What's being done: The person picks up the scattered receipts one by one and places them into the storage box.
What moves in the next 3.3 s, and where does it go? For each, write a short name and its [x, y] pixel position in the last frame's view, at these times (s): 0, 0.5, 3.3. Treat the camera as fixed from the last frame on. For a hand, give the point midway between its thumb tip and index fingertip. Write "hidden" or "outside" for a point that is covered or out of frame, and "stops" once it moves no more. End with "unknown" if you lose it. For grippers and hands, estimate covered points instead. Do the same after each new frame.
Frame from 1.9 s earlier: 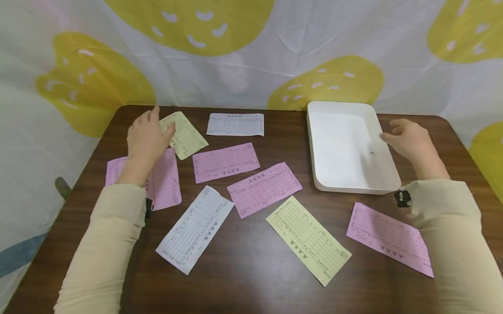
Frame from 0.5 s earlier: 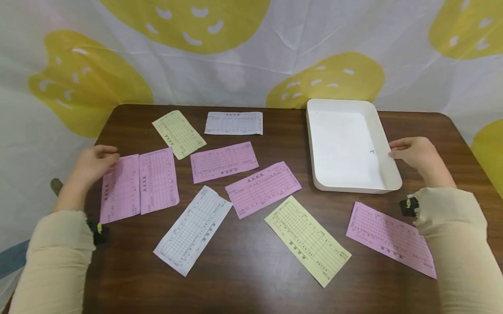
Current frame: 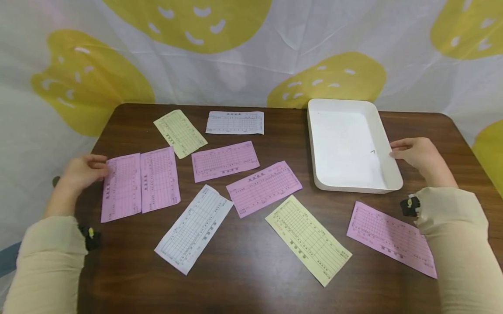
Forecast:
pink paper receipt: [122, 187] [122, 187] [150, 157]
left hand: [120, 166] [119, 171] [136, 141]

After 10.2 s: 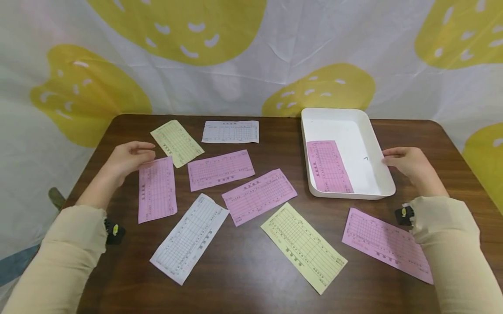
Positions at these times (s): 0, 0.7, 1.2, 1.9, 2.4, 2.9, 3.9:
pink paper receipt: [156, 189] [156, 189] [156, 188] [154, 185] [157, 175] [154, 174] [178, 149]
left hand: [164, 151] [149, 167] [153, 168] [153, 170] [146, 160] [144, 155] [158, 135]

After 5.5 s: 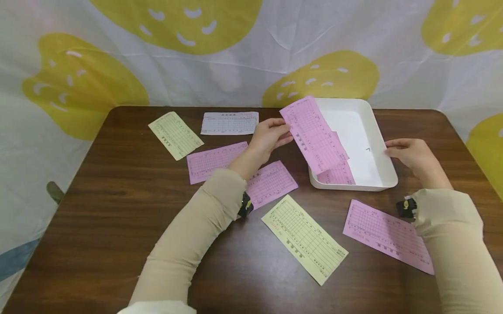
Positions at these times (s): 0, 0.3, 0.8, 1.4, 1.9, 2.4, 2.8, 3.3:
pink paper receipt: hidden [325, 138] [334, 147] [337, 154] stops

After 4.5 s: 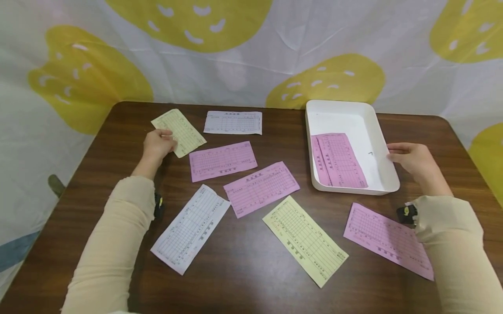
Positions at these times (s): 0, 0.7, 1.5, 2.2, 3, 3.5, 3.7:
yellow paper receipt: [179, 133] [177, 135] [173, 140] [172, 142] [166, 134] [169, 112] [184, 109]
left hand: [181, 139] [177, 144] [170, 149] [165, 147] [162, 136] [168, 121] [179, 119]

